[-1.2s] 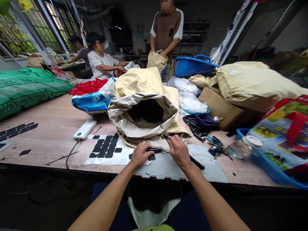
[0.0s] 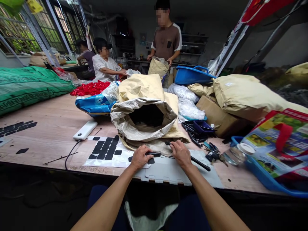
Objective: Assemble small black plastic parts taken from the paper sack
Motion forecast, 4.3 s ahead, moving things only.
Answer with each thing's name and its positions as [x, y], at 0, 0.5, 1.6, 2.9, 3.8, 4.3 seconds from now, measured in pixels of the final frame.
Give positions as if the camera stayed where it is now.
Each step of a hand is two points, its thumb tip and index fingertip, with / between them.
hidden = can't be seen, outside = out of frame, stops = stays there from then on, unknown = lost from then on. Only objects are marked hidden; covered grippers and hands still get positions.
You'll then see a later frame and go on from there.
small black-handled mallet: [188, 157] [186, 157] [187, 157] [188, 157] [187, 157] [179, 169]
left hand: [151, 155]/[152, 153] [151, 154]/[151, 153] [155, 211]/[154, 210] [149, 129]/[149, 128] [154, 156]/[155, 153] [153, 156]/[155, 154]
right hand: [171, 145]/[170, 145] [172, 147]/[172, 146] [171, 147]/[172, 146] [171, 147]/[172, 146] [172, 147]/[171, 145] [162, 155]/[159, 152]

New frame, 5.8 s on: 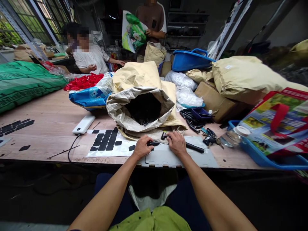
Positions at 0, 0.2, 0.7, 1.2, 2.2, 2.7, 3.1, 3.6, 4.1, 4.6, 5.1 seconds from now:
small black-handled mallet: [183, 144] [184, 144] [184, 143] [184, 144] [184, 144] [184, 144] [178, 150] [178, 152] [184, 146] stops
small black plastic part: hidden hidden hidden hidden [149, 142] [151, 144] [151, 144] [151, 144] [150, 144] [150, 145] [161, 176]
left hand: [152, 146]/[153, 143] [154, 145]/[154, 143] [153, 184]/[153, 180] [162, 162]/[165, 163] [152, 143]/[152, 140] [152, 147]/[152, 144] [153, 146]/[152, 143] [152, 146]/[152, 144] [152, 146]/[152, 144] [151, 147]/[151, 144] [162, 178]/[161, 175]
right hand: [168, 138]/[168, 135] [169, 138]/[168, 135] [168, 138]/[168, 136] [169, 138]/[169, 136] [169, 138]/[169, 136] [170, 137]/[170, 136] [163, 139]/[160, 136] [161, 141]/[158, 138] [168, 136]/[166, 134] [168, 138]/[168, 136] [168, 138]/[169, 136]

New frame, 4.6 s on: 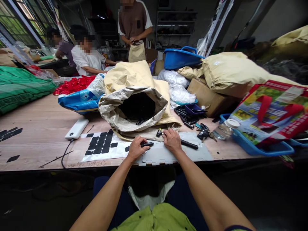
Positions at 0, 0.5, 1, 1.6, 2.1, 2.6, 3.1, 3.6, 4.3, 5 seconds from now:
small black-handled mallet: [178, 141] [179, 141] [179, 141] [178, 141] [179, 141] [178, 142] [174, 152] [177, 156] [178, 141] [178, 140]
small black plastic part: [147, 144] [158, 173] hidden hidden hidden hidden hidden hidden hidden hidden
small black plastic part: hidden hidden hidden hidden [146, 135] [149, 145] [149, 145] [149, 145] [150, 145] [159, 164]
left hand: [148, 146]/[147, 143] [159, 176]/[159, 172] [153, 182]/[150, 177] [141, 119]/[140, 122] [146, 135]/[145, 132] [150, 146]/[150, 143] [151, 146]/[151, 143] [150, 146]/[151, 143] [151, 147]/[150, 143] [159, 166]/[160, 161]
right hand: [164, 135]/[164, 133] [164, 136]/[164, 133] [164, 136]/[165, 134] [164, 136]/[165, 134] [165, 136]/[165, 134] [163, 134]/[162, 132] [158, 141]/[155, 137] [160, 143]/[158, 140] [164, 135]/[163, 133] [164, 136]/[164, 134]

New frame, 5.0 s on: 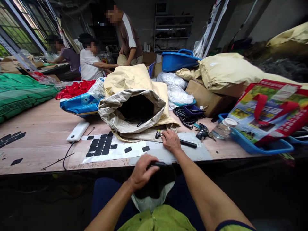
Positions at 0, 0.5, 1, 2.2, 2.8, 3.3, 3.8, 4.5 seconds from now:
small black-handled mallet: [177, 141] [177, 141] [177, 141] [177, 142] [168, 152] [173, 151] [176, 142] [176, 142]
left hand: [157, 166]/[159, 162] [155, 184]/[152, 190] [161, 182]/[160, 180] [148, 146]/[147, 144] [148, 146]/[148, 143] [148, 146]/[147, 143] [146, 147]/[146, 143] [148, 149]/[147, 145]
right hand: [163, 137]/[162, 135] [163, 137]/[163, 135] [163, 137]/[163, 135] [163, 136]/[162, 135] [152, 143]/[150, 141] [158, 139]/[155, 136] [162, 135]/[161, 133] [162, 136]/[161, 134]

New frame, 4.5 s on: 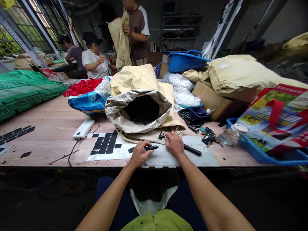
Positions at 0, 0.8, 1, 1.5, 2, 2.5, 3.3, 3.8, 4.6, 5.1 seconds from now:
small black-handled mallet: [181, 145] [181, 145] [181, 145] [181, 144] [181, 145] [176, 151] [173, 157] [182, 143] stops
small black plastic part: hidden hidden hidden hidden [151, 146] [151, 146] [150, 146] [151, 146] [165, 188] hidden
left hand: [152, 150]/[152, 146] [156, 187]/[157, 182] [163, 175]/[166, 175] [147, 121]/[143, 123] [151, 148]/[149, 145] [151, 148]/[150, 145] [151, 148]/[149, 144] [151, 148]/[150, 144] [164, 191]/[164, 185] [159, 186]/[160, 180]
right hand: [166, 138]/[166, 135] [166, 138]/[166, 136] [166, 138]/[166, 136] [166, 138]/[166, 136] [166, 138]/[166, 136] [162, 139]/[159, 136] [158, 143]/[155, 141] [168, 138]/[165, 135] stops

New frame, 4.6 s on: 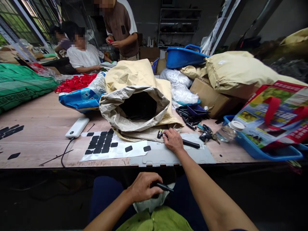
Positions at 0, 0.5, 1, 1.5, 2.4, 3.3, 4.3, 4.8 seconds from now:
small black-handled mallet: [180, 141] [180, 141] [179, 141] [179, 140] [179, 141] [172, 145] [180, 138] [179, 138]
small black plastic part: hidden hidden hidden [136, 117] [148, 142] stops
left hand: [162, 190]/[161, 184] [157, 184]/[157, 178] [136, 117]/[135, 115] [137, 119]/[135, 118] [149, 144]/[148, 141] stops
right hand: [164, 136]/[164, 134] [164, 136]/[164, 134] [164, 136]/[165, 134] [164, 136]/[165, 134] [164, 136]/[165, 134] [155, 139]/[153, 137] [164, 135]/[162, 134] [164, 136]/[164, 134]

